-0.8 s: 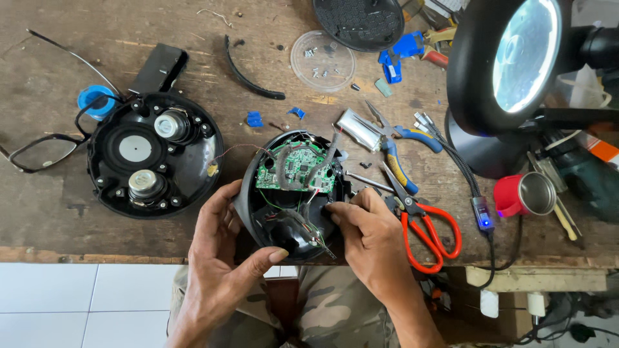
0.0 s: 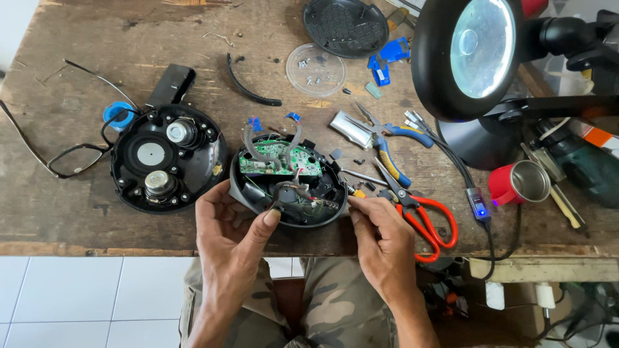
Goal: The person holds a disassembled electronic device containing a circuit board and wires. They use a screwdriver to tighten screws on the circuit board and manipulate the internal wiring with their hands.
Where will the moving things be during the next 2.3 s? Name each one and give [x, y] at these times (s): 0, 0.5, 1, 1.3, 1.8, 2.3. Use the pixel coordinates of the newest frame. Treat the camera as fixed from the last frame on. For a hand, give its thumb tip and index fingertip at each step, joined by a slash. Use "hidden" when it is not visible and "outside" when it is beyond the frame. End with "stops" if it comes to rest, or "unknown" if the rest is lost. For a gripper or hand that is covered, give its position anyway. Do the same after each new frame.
round black device housing with green circuit board: [287, 181] [292, 168] [304, 150] [308, 140] [317, 136] [315, 143]
black magnifying desk lamp: [467, 53] [467, 53] [466, 56] [458, 78] [456, 95] [445, 77]
left hand: [273, 215]/[235, 186] [291, 210]/[243, 182] [319, 196]/[262, 171] [326, 188]/[267, 162] [338, 182]/[276, 159] [327, 185]/[272, 164]
right hand: [353, 212]/[346, 200] [446, 161]/[447, 132] [493, 113]/[447, 98] [479, 124]/[474, 139] [485, 140]/[470, 142] [458, 158]/[440, 154]

